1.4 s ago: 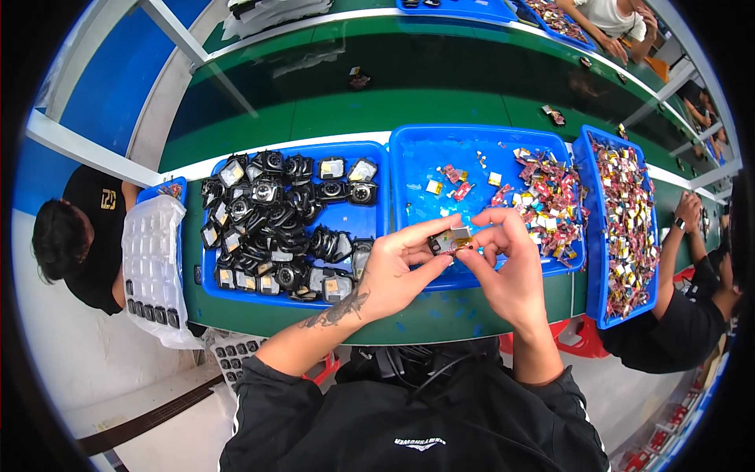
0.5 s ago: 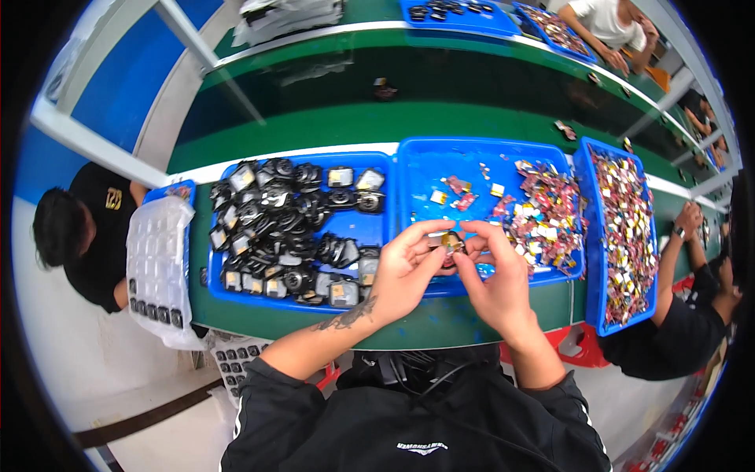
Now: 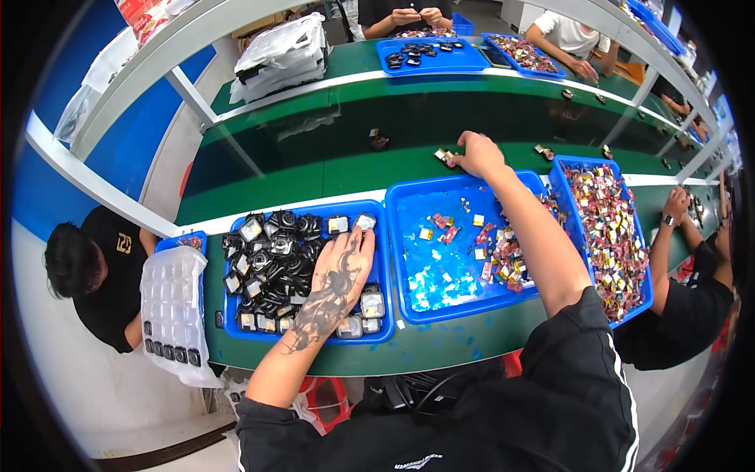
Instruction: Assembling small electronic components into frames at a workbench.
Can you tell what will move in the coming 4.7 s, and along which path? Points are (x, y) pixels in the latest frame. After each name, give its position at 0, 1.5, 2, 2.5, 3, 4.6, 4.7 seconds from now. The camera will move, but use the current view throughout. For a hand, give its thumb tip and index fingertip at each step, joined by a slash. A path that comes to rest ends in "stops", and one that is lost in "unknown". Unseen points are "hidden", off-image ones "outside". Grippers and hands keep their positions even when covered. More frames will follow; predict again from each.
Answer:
black watch case with circuit board: (449, 158) (515, 157) stops
black watch case: hidden (419, 278) (417, 277) (421, 255) (434, 258) (437, 269) (439, 271)
red circuit board with battery: (449, 235) (449, 276) (442, 287) (462, 291) (436, 280) (450, 285) (451, 286)
left hand: (358, 256)/(366, 233) (443, 277)/(443, 270) (444, 280)/(447, 278) (422, 265)/(426, 237) (432, 274)/(439, 247) (436, 294)/(452, 281) (436, 294)/(450, 281)
right hand: (457, 158)/(463, 145) (447, 266)/(457, 261) (452, 273)/(440, 261) (465, 275)/(466, 266) (445, 273)/(448, 268) (463, 288)/(462, 284) (464, 288)/(464, 285)

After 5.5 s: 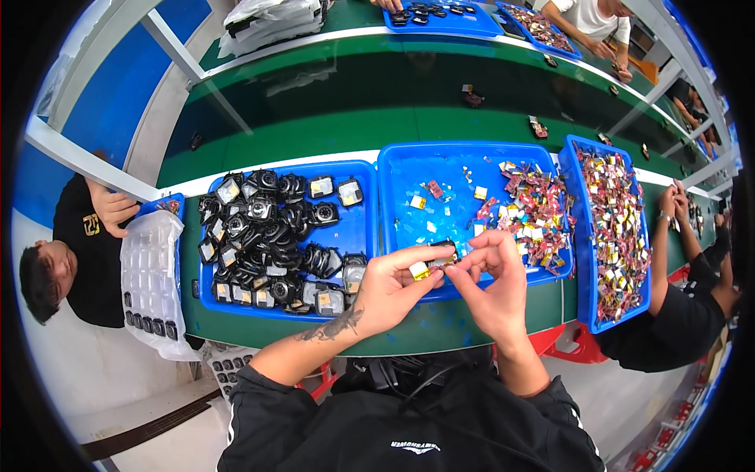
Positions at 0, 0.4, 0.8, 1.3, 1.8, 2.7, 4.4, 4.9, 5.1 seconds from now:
black watch case: (442, 251) (433, 251) (439, 113) (553, 129) stops
black watch case: (350, 192) (350, 192) (348, 185) (346, 174) (354, 197) (410, 256) (426, 235) stops
red circuit board with battery: (439, 265) (428, 258) (439, 117) (552, 131) stops
red circuit board with battery: (434, 189) (434, 189) (434, 189) (434, 189) (454, 209) (447, 250) (435, 248) (429, 258) (429, 260)
left hand: (440, 278)/(449, 246) (437, 270)/(440, 228) (353, 203)/(355, 180) (356, 190)/(356, 152) (374, 193)/(371, 181) (439, 257)/(438, 249) (419, 253)/(429, 223) (419, 260)/(431, 228) (420, 261)/(431, 229)
right hand: (451, 270)/(472, 244) (441, 263)/(460, 228) (440, 132)/(454, 106) (452, 179)/(450, 166) (467, 212)/(461, 207) (454, 246)/(457, 241) (436, 246)/(441, 239) (433, 251)/(437, 248) (434, 252)/(440, 249)

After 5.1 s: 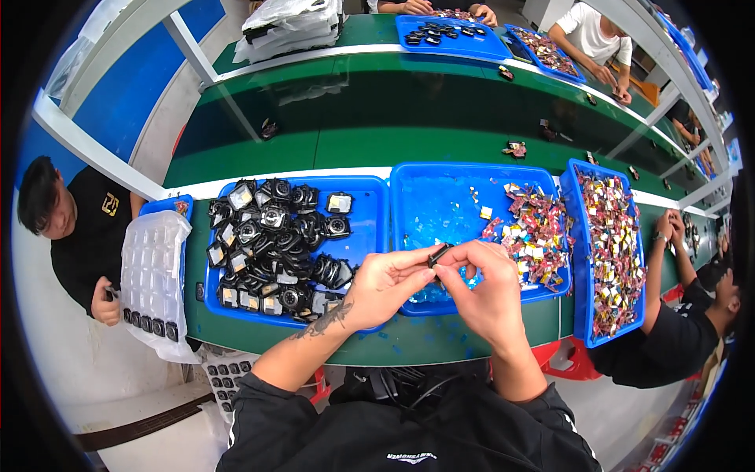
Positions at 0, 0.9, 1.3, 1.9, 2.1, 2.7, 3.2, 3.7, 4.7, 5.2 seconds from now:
black watch case: (438, 255) (437, 256) (427, 261) (445, 268) (449, 263) (442, 263) (447, 132) (482, 144) stops
black watch case: (340, 203) (340, 203) (340, 203) (340, 203) (340, 203) (340, 203) (373, 214) (410, 226) (420, 242) (417, 261)
red circuit board with battery: (440, 274) (447, 273) (446, 275) (453, 284) (453, 277) (447, 276) (446, 138) (482, 146) stops
red circuit board with battery: hidden hidden hidden hidden hidden hidden hidden hidden (471, 272) (448, 280)
left hand: (428, 275)/(440, 245) (433, 273)/(447, 253) (432, 276)/(443, 261) (439, 293)/(451, 282) (438, 289)/(454, 258) (438, 288)/(442, 241) (343, 218)/(343, 194) (397, 242)/(412, 200) (434, 260)/(442, 243) (438, 287)/(441, 274)
right hand: (442, 267)/(449, 264) (454, 276)/(454, 266) (459, 274)/(462, 272) (459, 280)/(474, 264) (463, 281)/(481, 262) (454, 275)/(474, 250) (449, 142)/(462, 124) (416, 220)/(413, 218) (475, 253)/(478, 248) (455, 280)/(455, 277)

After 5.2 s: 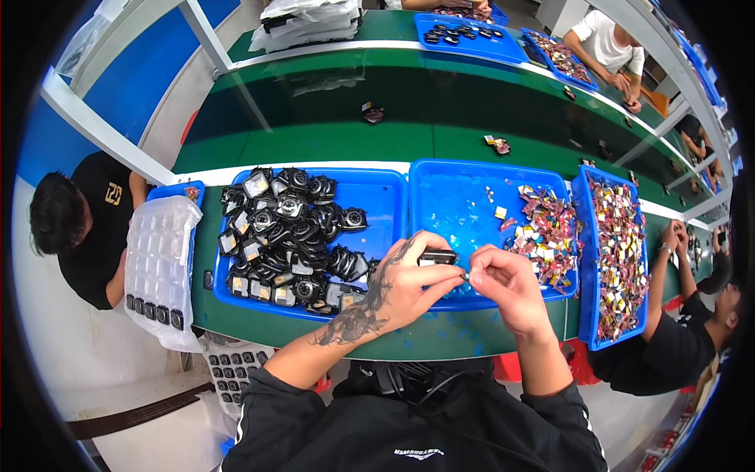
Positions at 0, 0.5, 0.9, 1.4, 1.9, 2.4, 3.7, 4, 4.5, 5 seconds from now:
black watch case: (436, 257) (431, 246) (432, 248) (444, 248) (435, 266) (424, 247) (462, 252) (460, 255) (466, 268) (451, 247)
red circuit board with battery: (465, 277) (434, 266) (478, 267) (456, 271) (451, 278) (469, 269) (461, 276) (456, 284) (453, 279) (449, 273)
left hand: (454, 284)/(457, 271) (448, 267)/(449, 259) (444, 254)/(451, 231) (441, 247)/(437, 236) (448, 271)/(455, 259) (429, 244)/(423, 212) (450, 274)/(456, 243) (448, 277)/(453, 245) (442, 279)/(451, 252) (434, 256)/(433, 228)
right hand: (471, 277)/(472, 274) (474, 262)/(473, 240) (482, 257)/(486, 251) (457, 270)/(462, 265) (453, 273)/(462, 270) (470, 269)/(469, 257) (463, 266)/(467, 262) (459, 270)/(463, 266) (460, 273)/(481, 272) (461, 284)/(467, 269)

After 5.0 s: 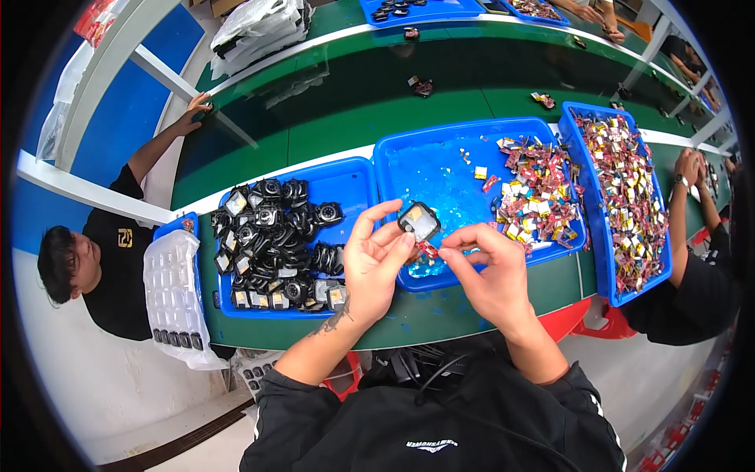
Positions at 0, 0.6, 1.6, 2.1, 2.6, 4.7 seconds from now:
black watch case: (419, 222) (429, 234) (432, 241) (436, 242) (428, 239) (424, 112)
red circuit board with battery: (427, 249) (439, 261) (440, 249) (433, 253) (425, 248) (423, 113)
left hand: (408, 234)/(402, 205) (422, 264)/(438, 240) (429, 261)/(436, 246) (434, 262)/(435, 222) (433, 258)/(416, 212) (342, 200)/(344, 185)
right hand: (441, 258)/(445, 241) (454, 251)/(459, 232) (443, 260)/(455, 225) (446, 254)/(460, 208) (435, 265)/(436, 247) (436, 105)/(442, 96)

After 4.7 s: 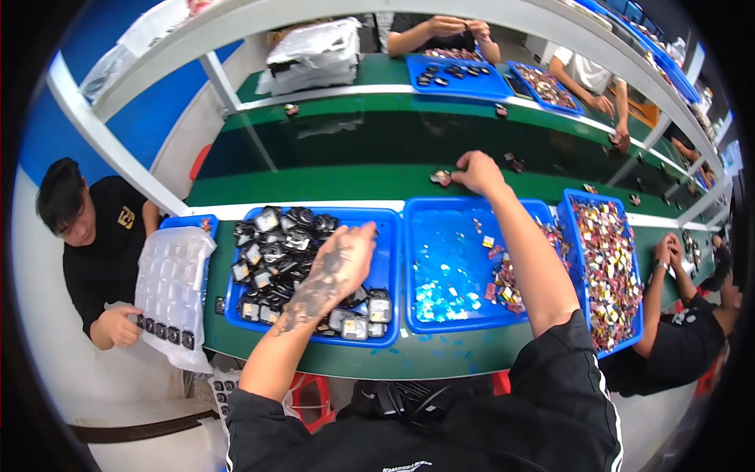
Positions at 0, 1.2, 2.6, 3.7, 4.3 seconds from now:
black watch case: (444, 178) (494, 185) stops
black watch case: hidden (423, 255) (429, 260) (447, 265) (449, 269)
red circuit board with battery: (442, 179) (494, 185) stops
red circuit board with battery: (495, 251) (458, 278) (461, 288) (451, 287) (453, 298)
left hand: (367, 242)/(371, 229) (449, 288)/(451, 276) (431, 270)/(437, 244) (440, 284)/(450, 255) (441, 279)/(450, 259)
right hand: (457, 175)/(463, 168) (455, 291)/(459, 281) (462, 280)/(460, 270) (451, 280)/(454, 274) (456, 280)/(467, 276)

